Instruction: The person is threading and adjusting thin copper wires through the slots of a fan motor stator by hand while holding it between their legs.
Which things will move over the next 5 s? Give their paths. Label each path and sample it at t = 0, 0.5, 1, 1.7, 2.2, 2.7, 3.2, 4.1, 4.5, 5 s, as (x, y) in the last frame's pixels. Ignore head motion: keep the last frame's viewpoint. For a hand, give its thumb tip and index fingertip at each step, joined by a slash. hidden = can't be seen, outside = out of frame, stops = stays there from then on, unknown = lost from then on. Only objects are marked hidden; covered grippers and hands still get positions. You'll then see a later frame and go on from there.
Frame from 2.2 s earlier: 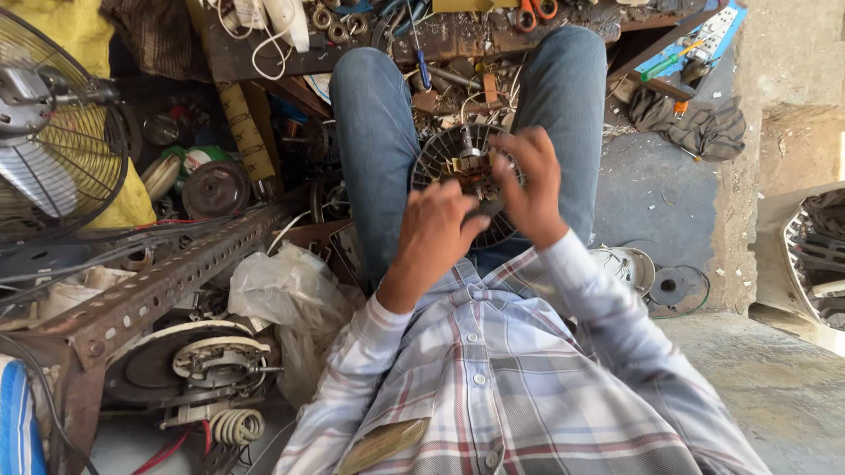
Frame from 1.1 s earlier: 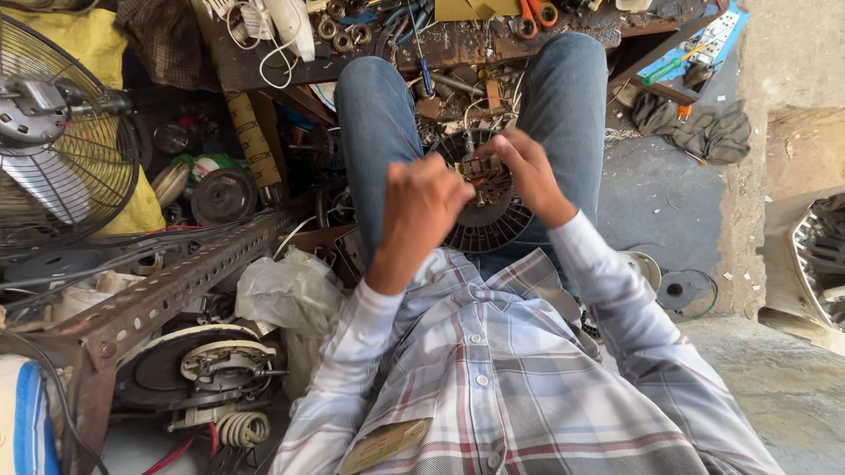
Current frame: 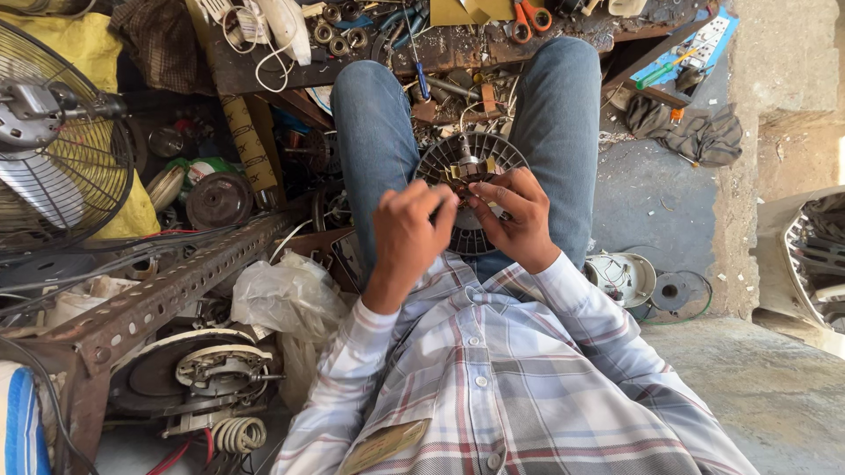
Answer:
thin copper wire: (459, 197) (445, 193) (465, 203) (470, 207) (469, 158) (461, 167) (479, 210) (486, 151) (461, 153) (469, 214)
left hand: (456, 197)/(450, 199) (440, 184)/(432, 182) (463, 208)/(456, 207) (473, 218)/(465, 219) (466, 141)/(457, 135) (454, 168)/(443, 170) (478, 221)/(474, 213) (490, 129)/(478, 128) (454, 145)/(442, 149) (476, 233)/(474, 227)
right hand: (473, 200)/(474, 186) (476, 202)/(477, 189) (478, 201)/(476, 189) (478, 219)/(477, 208) (482, 191)/(486, 192) (494, 138)/(473, 160) (484, 224)/(486, 210) (491, 193)/(496, 198) (506, 141)/(486, 160) (486, 228)/(475, 207)

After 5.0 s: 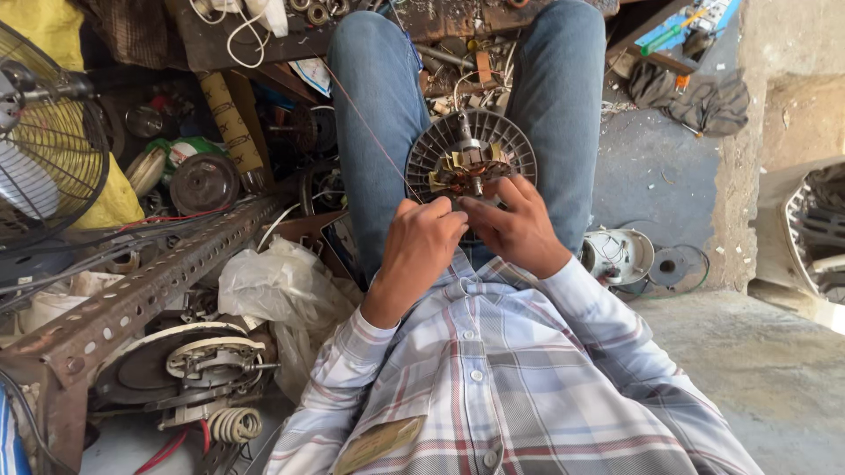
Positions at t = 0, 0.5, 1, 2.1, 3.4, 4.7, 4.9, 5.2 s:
thin copper wire: (459, 208) (478, 145) (484, 134) (476, 182) (467, 197) (426, 133) (422, 134) (429, 124)
left hand: (467, 229)/(465, 223) (481, 126)/(467, 123) (492, 114)/(474, 111) (471, 190)/(461, 195) (470, 231)/(465, 202) (411, 125)/(384, 128) (402, 122)/(370, 138) (412, 107)/(377, 128)
right hand: (477, 223)/(465, 201) (482, 176)/(485, 183) (483, 177)/(488, 184) (476, 198)/(482, 186) (492, 161)/(495, 148) (508, 153)/(502, 142) (495, 136)/(477, 152) (497, 142)/(470, 154)

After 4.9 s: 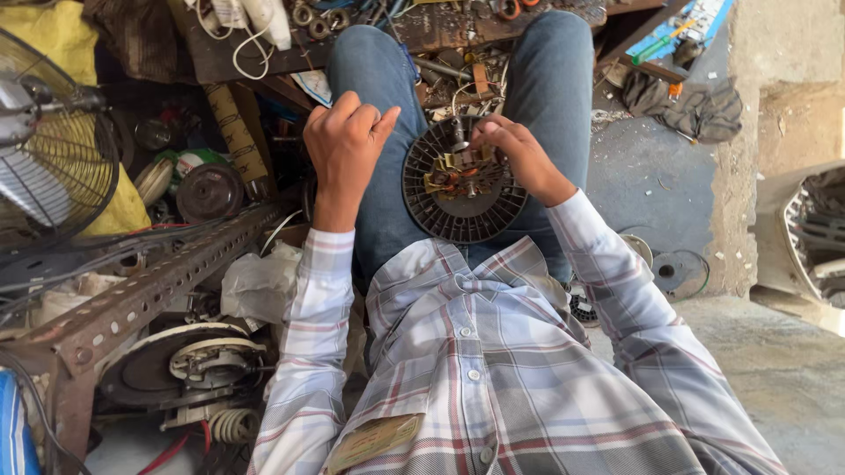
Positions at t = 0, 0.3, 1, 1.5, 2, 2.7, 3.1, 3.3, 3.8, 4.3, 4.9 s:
thin copper wire: (420, 127) (426, 114) (441, 137) (424, 208) (468, 132) (458, 188) (481, 141) (452, 125) (459, 191) (482, 129) (460, 195)
left hand: (400, 114)/(369, 130) (409, 97)/(375, 118) (439, 139)/(399, 151) (467, 242)/(458, 239) (464, 107)/(453, 111) (460, 199)/(453, 204) (475, 110)/(465, 122) (455, 120)/(442, 116) (464, 205)/(455, 208) (481, 108)/(472, 113) (465, 208)/(456, 209)
right hand: (491, 127)/(474, 145) (493, 131)/(467, 146) (479, 111)/(457, 134) (473, 203)/(454, 189) (472, 171)/(474, 174) (476, 165)/(476, 146) (475, 176)/(475, 178) (491, 157)/(495, 160) (486, 145)/(473, 137) (469, 175)/(475, 179) (473, 125)/(460, 144)

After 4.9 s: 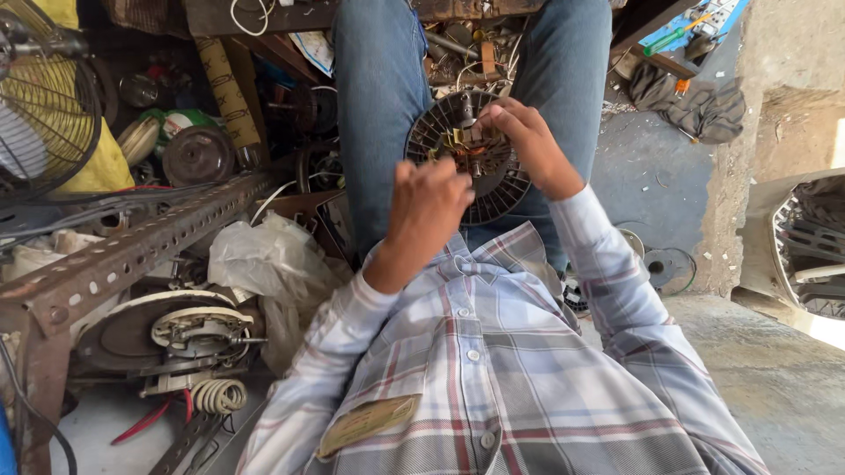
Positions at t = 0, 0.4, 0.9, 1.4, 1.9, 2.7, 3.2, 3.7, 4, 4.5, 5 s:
thin copper wire: (471, 178) (494, 164) (473, 115) (458, 128) (482, 176) (469, 147) (478, 168) (465, 181) (463, 172) (502, 136) (501, 113)
left hand: (476, 192)/(466, 193) (490, 157)/(483, 163) (470, 101)/(459, 98) (449, 114)/(436, 117) (481, 192)/(467, 193) (469, 163)/(455, 161) (481, 188)/(470, 191) (469, 197)/(465, 191) (467, 185)/(461, 179) (499, 126)/(488, 131) (503, 92)/(488, 89)
right hand: (491, 106)/(475, 125) (484, 180)/(489, 173) (482, 156)/(486, 159) (507, 109)/(481, 133) (488, 184)/(485, 173) (502, 106)/(481, 128) (482, 187)/(486, 166) (473, 179)/(471, 167) (466, 168)/(463, 155) (501, 158)/(501, 161) (503, 151)/(503, 156)

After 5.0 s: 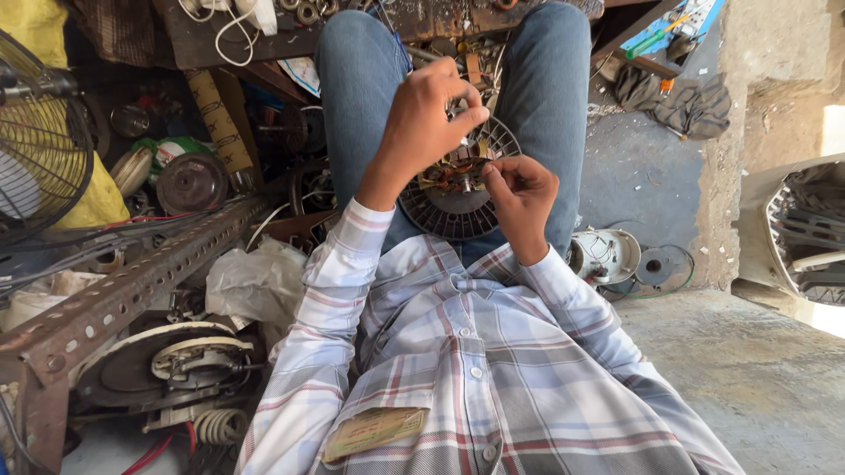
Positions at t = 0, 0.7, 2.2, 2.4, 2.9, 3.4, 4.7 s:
thin copper wire: (483, 129) (428, 128) (455, 169) (463, 202) (478, 134) (445, 138) (449, 117)
left hand: (484, 110)/(469, 107) (418, 117)/(403, 121) (452, 177)/(439, 175) (467, 228)/(463, 205) (487, 112)/(473, 110) (437, 140)/(419, 146) (436, 109)/(427, 110)
right hand: (489, 166)/(489, 171) (489, 124)/(465, 144) (489, 125)/(467, 149) (481, 164)/(486, 181) (477, 178)/(480, 177) (490, 121)/(470, 145) (494, 129)/(478, 140)

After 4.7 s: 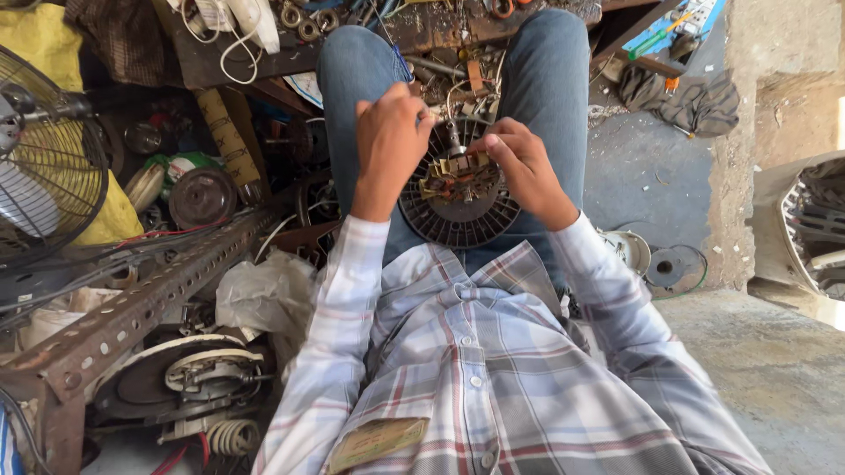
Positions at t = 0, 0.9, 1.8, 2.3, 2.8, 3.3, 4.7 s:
thin copper wire: (445, 129) (472, 197) (433, 149) (446, 197) (479, 140) (452, 151) (450, 181)
left hand: (432, 122)/(423, 124) (470, 209)/(464, 218) (432, 143)/(421, 144) (447, 202)/(439, 204) (476, 101)/(467, 110) (454, 154)/(439, 156) (456, 192)/(448, 186)
right hand: (489, 139)/(474, 151) (481, 219)/(472, 199) (490, 124)/(466, 152) (459, 205)/(450, 188) (487, 183)/(492, 186) (494, 124)/(470, 153) (460, 191)/(454, 173)

